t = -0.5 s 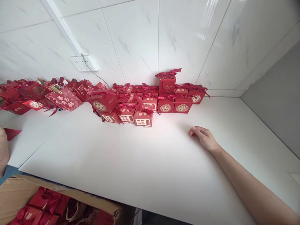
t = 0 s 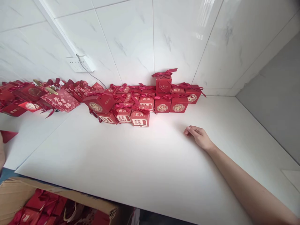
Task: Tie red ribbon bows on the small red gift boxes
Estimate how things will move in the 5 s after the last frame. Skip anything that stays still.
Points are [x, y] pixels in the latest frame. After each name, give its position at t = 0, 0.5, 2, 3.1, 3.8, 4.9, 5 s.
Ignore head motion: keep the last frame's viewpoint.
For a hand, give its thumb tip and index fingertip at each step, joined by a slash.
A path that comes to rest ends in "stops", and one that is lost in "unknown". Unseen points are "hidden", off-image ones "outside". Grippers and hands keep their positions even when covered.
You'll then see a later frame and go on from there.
red gift box with white label and ribbon bow: [140, 117] [140, 117] [171, 137] [173, 137] [172, 137] [175, 138] [175, 138]
right hand: [187, 128]/[186, 135] [185, 128]/[183, 136] [189, 118]/[189, 124] [179, 133]/[182, 140] [180, 130]/[182, 139] [182, 129]/[180, 137] [182, 128]/[179, 137]

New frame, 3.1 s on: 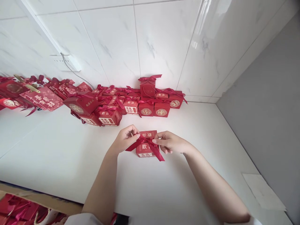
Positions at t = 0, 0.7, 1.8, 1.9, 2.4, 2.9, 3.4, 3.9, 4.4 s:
red gift box with white label and ribbon bow: [147, 144] [146, 144] [149, 145] [149, 145] [149, 148] [149, 149] [148, 148] [148, 149] [148, 146]
left hand: [140, 135]/[135, 137] [139, 136]/[138, 136] [141, 134]/[142, 135] [143, 134]/[142, 136] [151, 145]/[150, 146] [147, 139]/[147, 140] [145, 138]/[144, 139] [144, 139]/[143, 138] [141, 136]/[141, 134]
right hand: [152, 141]/[156, 147] [152, 138]/[155, 146] [154, 137]/[153, 144] [154, 136]/[152, 144] [152, 137]/[159, 144] [153, 138]/[158, 144] [154, 138]/[151, 143] [159, 144]/[176, 155] [156, 153]/[163, 158]

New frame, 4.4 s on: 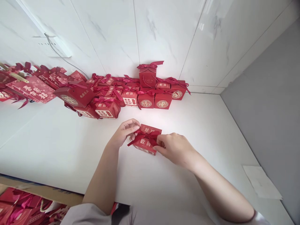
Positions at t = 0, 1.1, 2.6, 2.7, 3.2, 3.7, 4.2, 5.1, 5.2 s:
left hand: [140, 129]/[140, 127] [139, 128]/[138, 131] [139, 130]/[139, 135] [139, 130]/[138, 136] [140, 128]/[138, 133] [140, 127]/[140, 131] [141, 126]/[140, 130] [142, 132]/[141, 127] [142, 131]/[142, 127]
right hand: [156, 147]/[163, 152] [160, 146]/[168, 153] [146, 136]/[145, 136] [147, 135]/[146, 136] [151, 131]/[150, 134] stops

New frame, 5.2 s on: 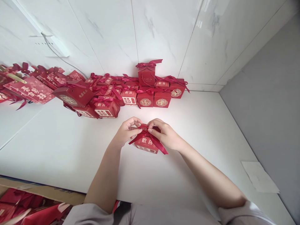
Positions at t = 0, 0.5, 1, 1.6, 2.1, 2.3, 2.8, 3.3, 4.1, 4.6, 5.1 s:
left hand: [142, 130]/[142, 125] [144, 129]/[143, 125] [145, 130]/[145, 125] [141, 130]/[141, 126] [142, 130]/[141, 130] [138, 129]/[138, 132] [138, 130]/[139, 133] [137, 130]/[138, 132] [141, 129]/[138, 138] [141, 128]/[136, 137] [140, 123]/[135, 131]
right hand: [150, 129]/[150, 132] [149, 129]/[148, 132] [147, 132]/[144, 132] [148, 129]/[147, 132] [149, 128]/[150, 130] [144, 135]/[145, 132] [146, 130]/[145, 133] [148, 129]/[147, 133] [149, 132]/[147, 133] [163, 136]/[171, 147] [159, 148]/[161, 157]

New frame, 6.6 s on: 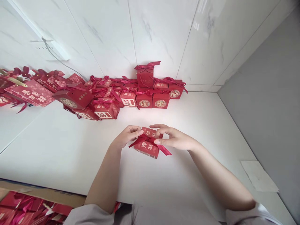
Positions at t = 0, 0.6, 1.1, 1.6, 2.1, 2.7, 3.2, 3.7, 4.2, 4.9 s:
red gift box with white label and ribbon bow: [148, 142] [147, 142] [147, 143] [148, 143] [147, 143] [152, 124] [149, 132] [148, 135] stops
left hand: [144, 131]/[135, 137] [149, 136]/[143, 136] [149, 136]/[145, 135] [151, 139]/[143, 139] [137, 156]/[144, 122] [147, 125]/[144, 116] [133, 123]/[132, 119] [131, 127]/[135, 127] [135, 123]/[135, 123] [138, 126]/[138, 121]
right hand: [155, 142]/[157, 144] [154, 137]/[156, 141] [152, 143]/[149, 146] [153, 135]/[158, 138] [162, 125]/[160, 120] [161, 128]/[156, 115] [157, 144]/[151, 120] [155, 147]/[150, 120] stops

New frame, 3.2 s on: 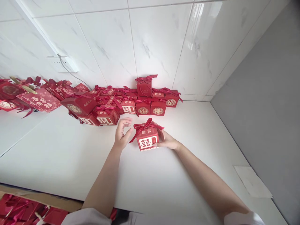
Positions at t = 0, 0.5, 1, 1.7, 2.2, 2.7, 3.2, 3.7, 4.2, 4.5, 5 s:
red gift box with white label and ribbon bow: [148, 136] [146, 139] [146, 139] [146, 139] [146, 139] [146, 139] [143, 136] [144, 136] [144, 136] [141, 142] [140, 142]
left hand: [133, 128]/[132, 124] [131, 131]/[135, 131] [135, 127]/[135, 128] [137, 131]/[138, 126] [137, 131]/[137, 129] [131, 128]/[129, 125] [130, 125]/[131, 128] [137, 130]/[137, 127] [133, 125]/[140, 127] [138, 130]/[138, 136] [140, 133]/[137, 139]
right hand: [155, 147]/[150, 125] [153, 151]/[149, 125] [153, 151]/[148, 125] [153, 151]/[148, 126] [153, 151]/[148, 126] [153, 150]/[149, 125] [149, 151]/[151, 125] [150, 151]/[151, 124] [149, 152]/[152, 124] [158, 138]/[153, 135] [147, 135]/[150, 137]

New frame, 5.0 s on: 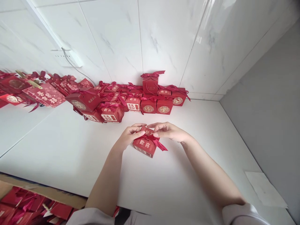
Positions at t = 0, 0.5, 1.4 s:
left hand: [146, 132]/[142, 138] [151, 139]/[152, 139] [146, 132]/[140, 140]
right hand: [154, 135]/[157, 137] [155, 136]/[161, 136] [160, 149]/[167, 159]

